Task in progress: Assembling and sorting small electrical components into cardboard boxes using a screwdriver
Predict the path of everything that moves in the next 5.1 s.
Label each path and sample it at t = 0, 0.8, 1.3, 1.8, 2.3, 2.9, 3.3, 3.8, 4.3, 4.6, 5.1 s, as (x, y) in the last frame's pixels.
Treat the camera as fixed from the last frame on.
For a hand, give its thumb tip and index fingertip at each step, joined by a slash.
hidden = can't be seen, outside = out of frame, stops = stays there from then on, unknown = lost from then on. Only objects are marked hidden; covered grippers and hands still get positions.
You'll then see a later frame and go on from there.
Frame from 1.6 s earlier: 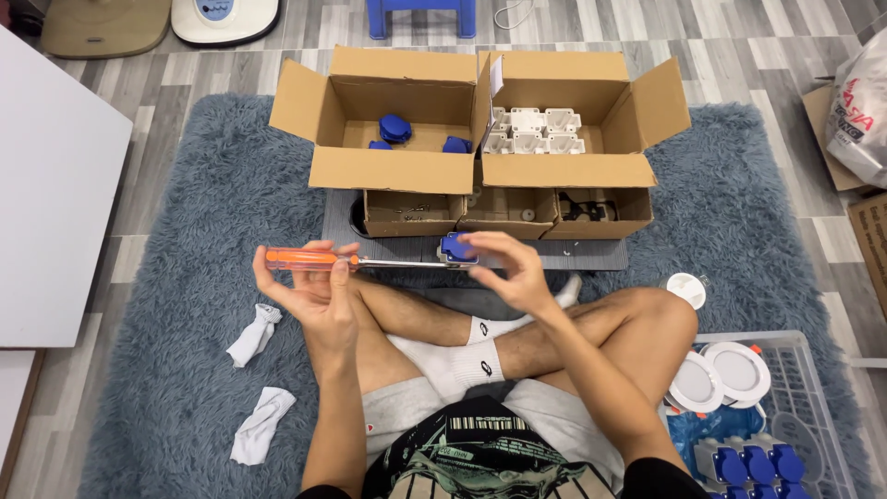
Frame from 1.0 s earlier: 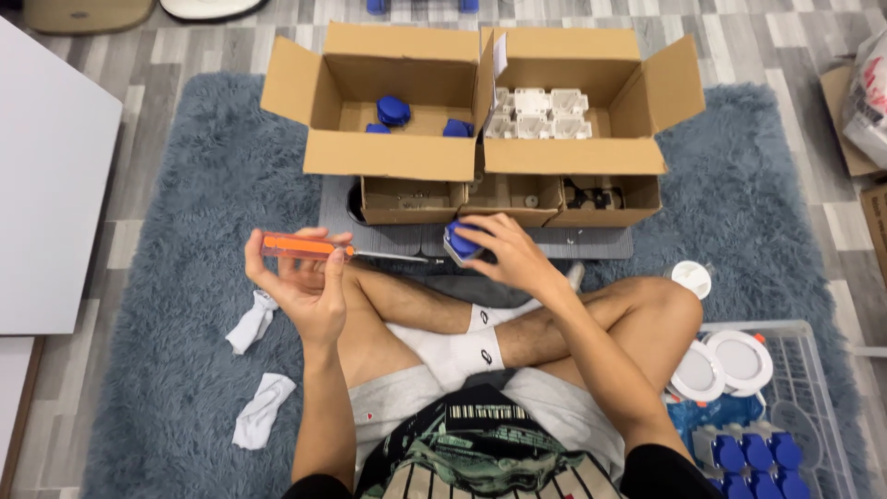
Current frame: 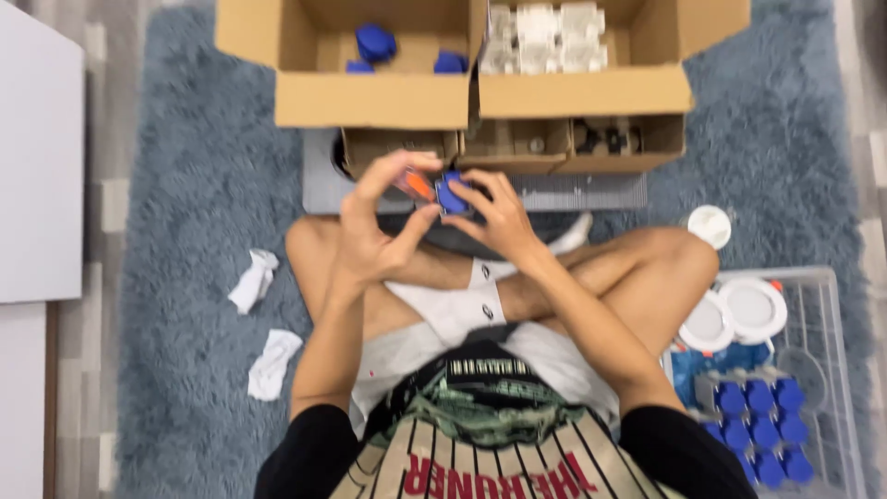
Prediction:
left hand: (442, 209)/(409, 154) (452, 196)/(443, 159) (448, 195)/(436, 153) (450, 194)/(430, 143) (445, 194)/(430, 146) (433, 185)/(427, 138) (448, 191)/(429, 143) (440, 186)/(426, 142) (434, 188)/(421, 142) (434, 196)/(425, 146) (439, 197)/(418, 146)

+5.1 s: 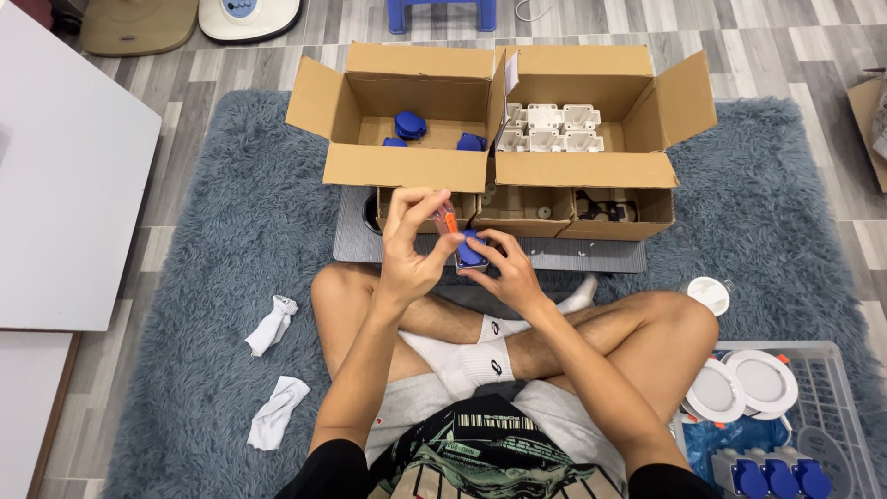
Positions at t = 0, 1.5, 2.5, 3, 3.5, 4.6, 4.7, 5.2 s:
orange-handled screwdriver: (450, 223) (444, 219) (449, 222) (452, 226) (447, 223) (423, 272) (433, 287) (468, 331)
left hand: (462, 231)/(448, 188) (459, 225)/(446, 189) (450, 226)/(451, 190) (444, 224)/(455, 191) (449, 229)/(443, 189) (442, 284)/(413, 232) (452, 298)/(437, 254) (469, 332)/(482, 333)

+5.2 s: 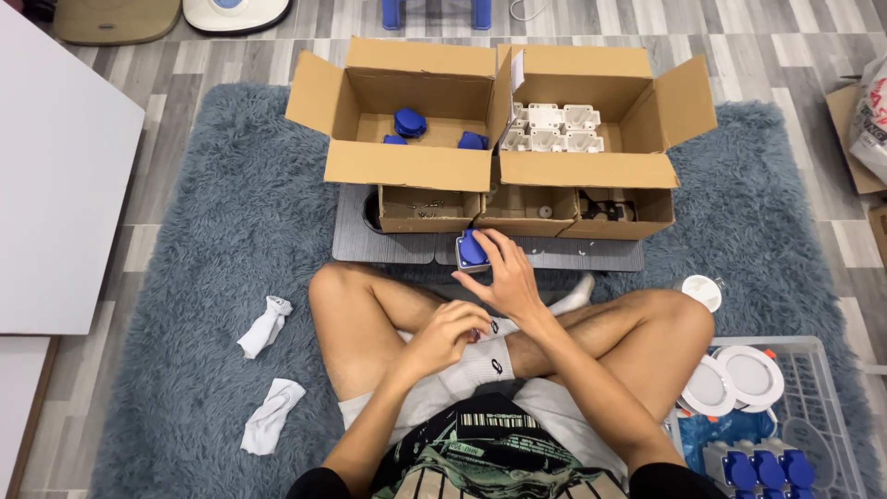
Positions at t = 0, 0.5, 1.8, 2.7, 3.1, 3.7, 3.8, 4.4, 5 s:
orange-handled screwdriver: (473, 333) (478, 316) (492, 290) stops
white socket box with blue cap: (474, 251) (481, 256) (477, 329) (483, 323) stops
left hand: (472, 334)/(487, 334) (467, 347)/(475, 345) (464, 312)/(479, 305) (487, 348)/(479, 300) (467, 318)/(475, 300) (474, 326)/(477, 304) (475, 330)/(474, 301) (486, 354)/(475, 300) (466, 320)/(479, 301)
right hand: (457, 270)/(473, 232) (468, 273)/(487, 234) (479, 349)/(481, 307) (488, 339)/(489, 301) (484, 353)/(490, 300) (483, 355)/(487, 305) (483, 357)/(490, 303) (497, 331)/(495, 298) (490, 350)/(494, 307)

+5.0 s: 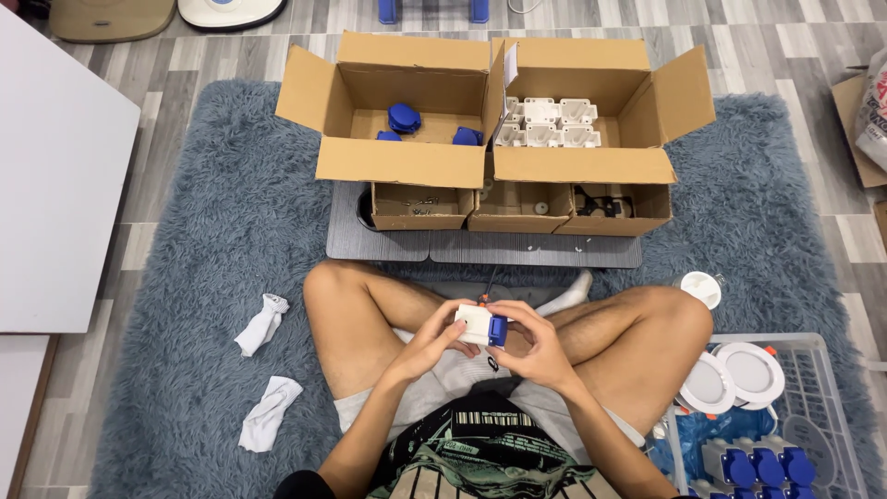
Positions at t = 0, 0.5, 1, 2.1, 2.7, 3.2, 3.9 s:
left hand: (461, 321)/(474, 301) (480, 352)/(469, 294) (480, 345)/(474, 297) (481, 347)/(476, 308) (473, 337)/(471, 304) (462, 319)/(478, 302) (482, 356)/(477, 306)
right hand: (484, 351)/(488, 308) (501, 319)/(493, 293) (481, 344)/(489, 300) (500, 318)/(489, 294) (485, 341)/(490, 296) (492, 347)/(485, 308) (500, 328)/(496, 299)

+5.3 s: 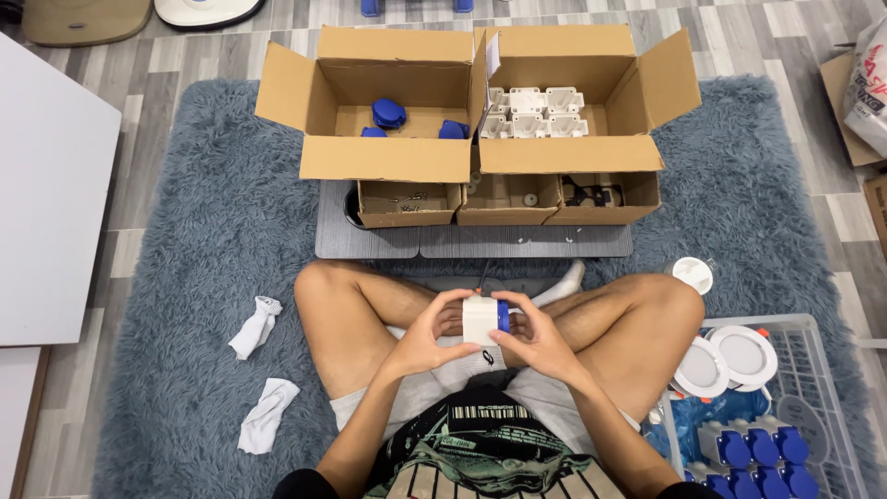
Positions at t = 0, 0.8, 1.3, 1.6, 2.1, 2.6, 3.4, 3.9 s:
white socket box with blue cap: (485, 320) (482, 323) (481, 329) (482, 323) (489, 327) (485, 327) (499, 328) (580, 309)
left hand: (480, 354)/(473, 294) (475, 342)/(474, 302) (473, 343)/(476, 304) (476, 356)/(473, 306) (483, 362)/(482, 309) (471, 322)/(481, 304) (495, 361)/(482, 300) (481, 495)/(514, 469)
right hand: (490, 338)/(492, 298) (489, 349)/(489, 303) (488, 350)/(486, 310) (484, 350)/(490, 296) (497, 333)/(494, 304) (489, 350)/(488, 323) (507, 339)/(502, 305) (588, 326)/(593, 288)

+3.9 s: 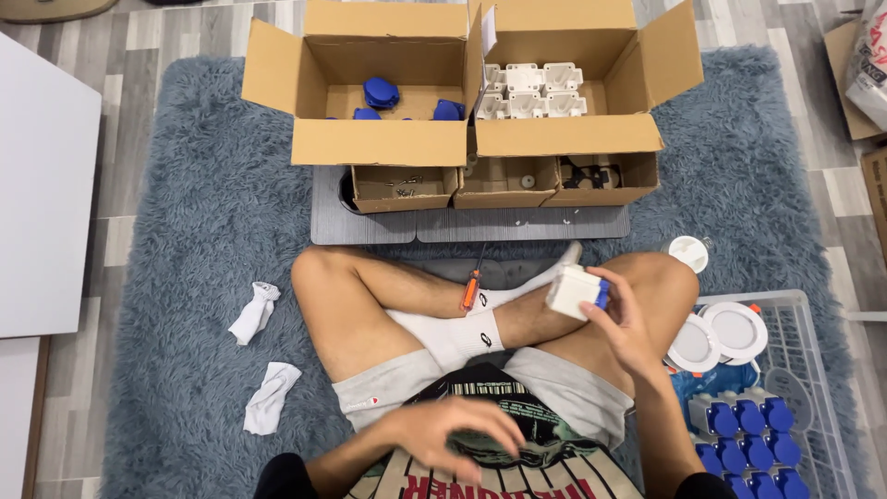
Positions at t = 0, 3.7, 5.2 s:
white socket box with blue cap: (577, 292) hidden outside

